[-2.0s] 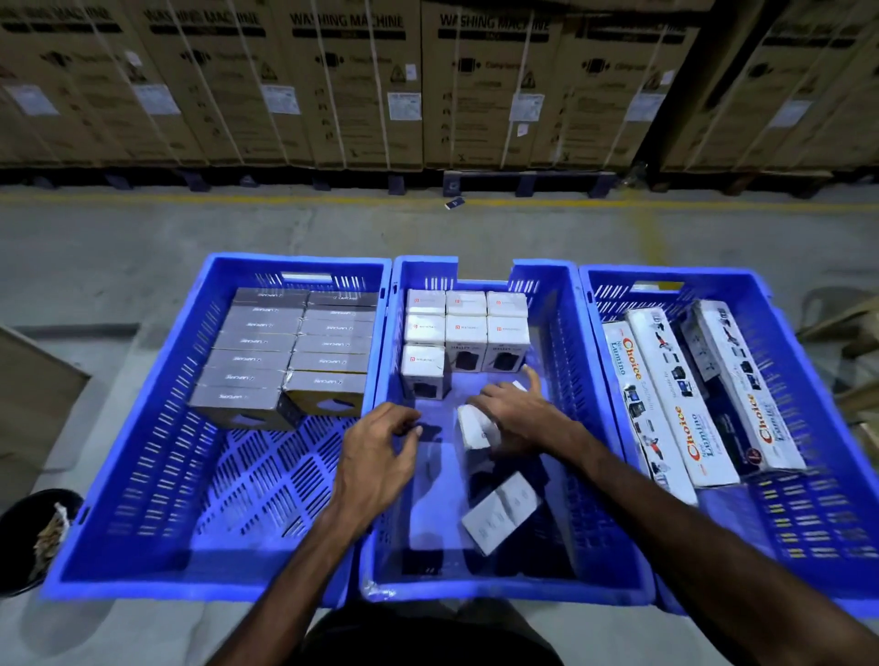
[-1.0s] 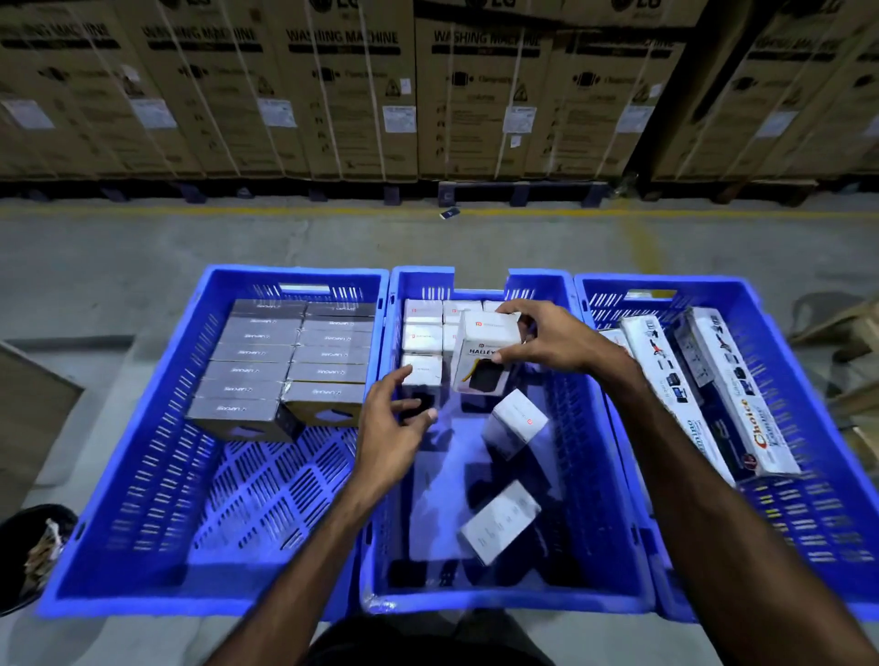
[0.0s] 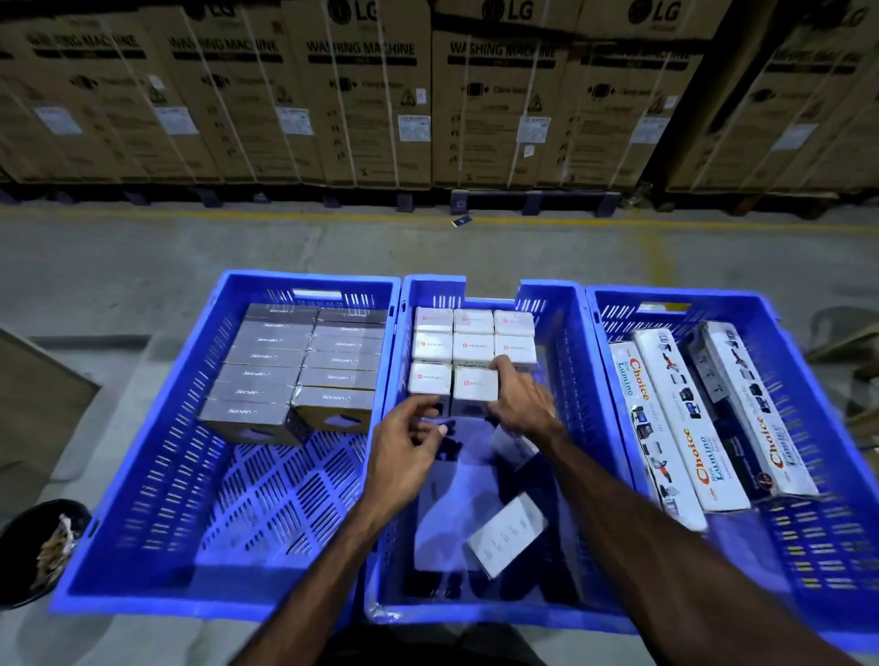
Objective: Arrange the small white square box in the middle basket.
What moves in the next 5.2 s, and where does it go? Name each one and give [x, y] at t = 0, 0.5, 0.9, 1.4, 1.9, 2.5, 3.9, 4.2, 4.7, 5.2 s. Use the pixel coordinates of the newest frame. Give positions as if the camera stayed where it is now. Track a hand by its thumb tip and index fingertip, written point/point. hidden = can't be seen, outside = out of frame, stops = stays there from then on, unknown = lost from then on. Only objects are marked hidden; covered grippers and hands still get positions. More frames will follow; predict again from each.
small white square box: [514, 444] [514, 444] [517, 433] [505, 425] [467, 403] [532, 406] [518, 389] stops
left hand: [438, 428]/[437, 402] [444, 434]/[448, 421] [449, 440]/[457, 428] [513, 469]/[474, 393] [449, 421]/[476, 410] [452, 441]/[447, 428] [430, 387]/[450, 405] [432, 390]/[451, 404] [443, 398]/[450, 412] [522, 577]/[514, 503]
right hand: [497, 409]/[496, 372] [492, 399]/[503, 397] [510, 450]/[526, 390] [506, 374]/[540, 419] [494, 372]/[490, 361] [538, 416]/[546, 382] [520, 420]/[519, 400] [522, 428]/[517, 408] [534, 438]/[534, 413] [533, 478]/[523, 462]

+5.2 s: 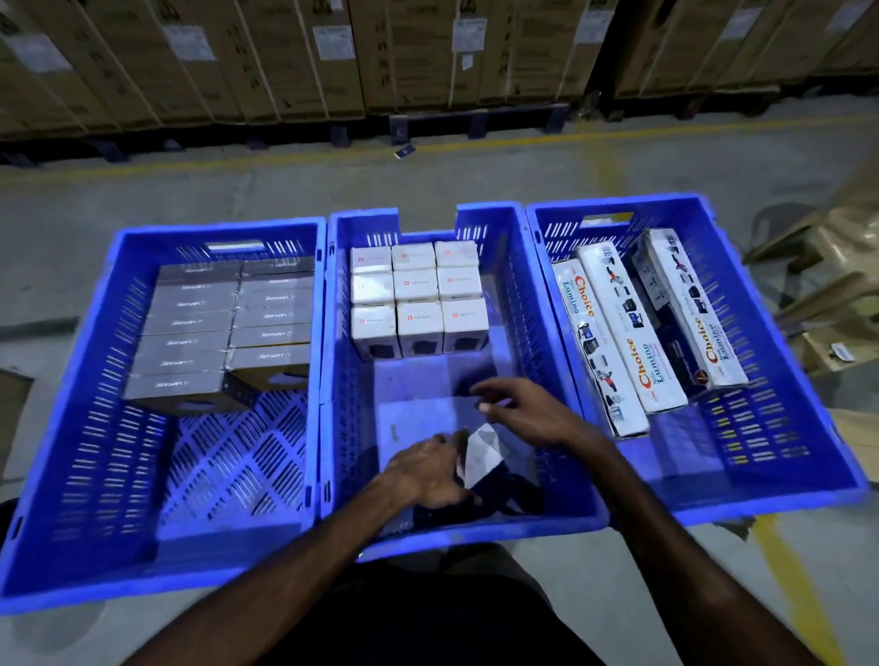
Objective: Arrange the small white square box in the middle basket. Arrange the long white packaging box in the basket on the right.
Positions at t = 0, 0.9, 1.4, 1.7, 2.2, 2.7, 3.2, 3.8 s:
small white square box: [477, 459] [446, 392] [433, 403] [428, 389] [376, 364] stops
left hand: [481, 499]/[470, 433] [421, 383]/[447, 399] [402, 383]/[435, 435] [415, 366]/[397, 341] [373, 378]/[362, 335] [361, 365]/[362, 345] [380, 398]/[376, 352] [581, 410]/[571, 395]
right hand: [484, 407]/[474, 394] [484, 359]/[465, 352] [459, 415]/[448, 351] [449, 409]/[447, 379] [471, 376]/[472, 343] [530, 373]/[531, 350] [552, 381]/[547, 362] [626, 439]/[619, 429]

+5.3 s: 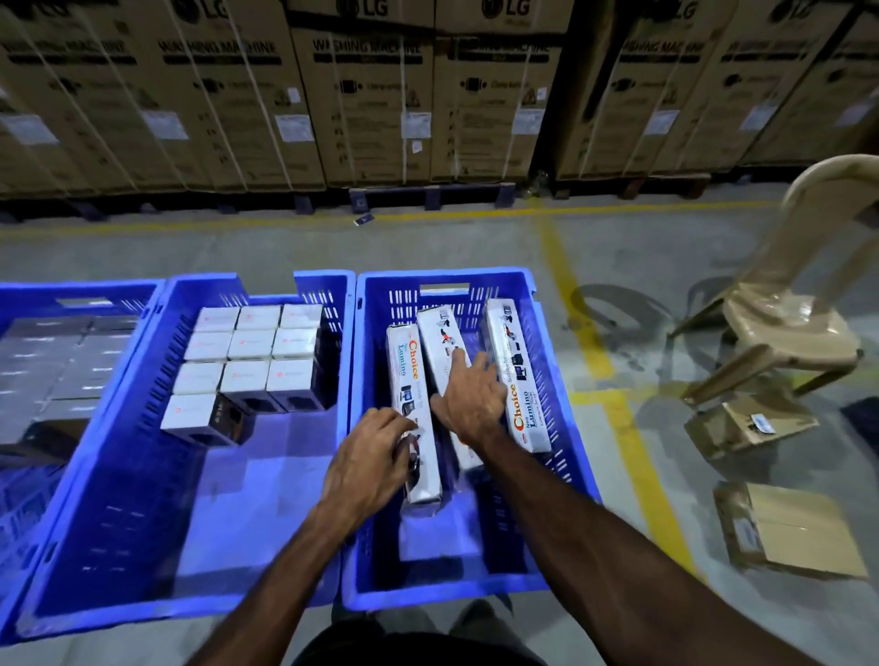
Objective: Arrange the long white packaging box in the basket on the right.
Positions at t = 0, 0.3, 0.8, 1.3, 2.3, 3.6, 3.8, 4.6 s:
long white Choice box: [413, 412] [408, 412] [405, 409] [403, 409] [420, 337] [416, 347] [422, 353] [444, 377]
long white Choice box: [450, 383] [473, 369] [465, 368] [457, 362] [414, 383] stops
left hand: [404, 439]/[411, 431] [408, 444]/[412, 439] [411, 443]/[414, 440] [407, 438]/[411, 438] [351, 339]/[333, 293] [425, 405]/[384, 385] [435, 417]/[396, 401] [462, 422]/[444, 395]
right hand: [439, 395]/[461, 361] [456, 376]/[491, 361] [451, 374]/[484, 363] [444, 375]/[455, 374] [450, 370]/[448, 288] [454, 343]/[451, 328] [506, 344]/[506, 324] [543, 397]/[542, 352]

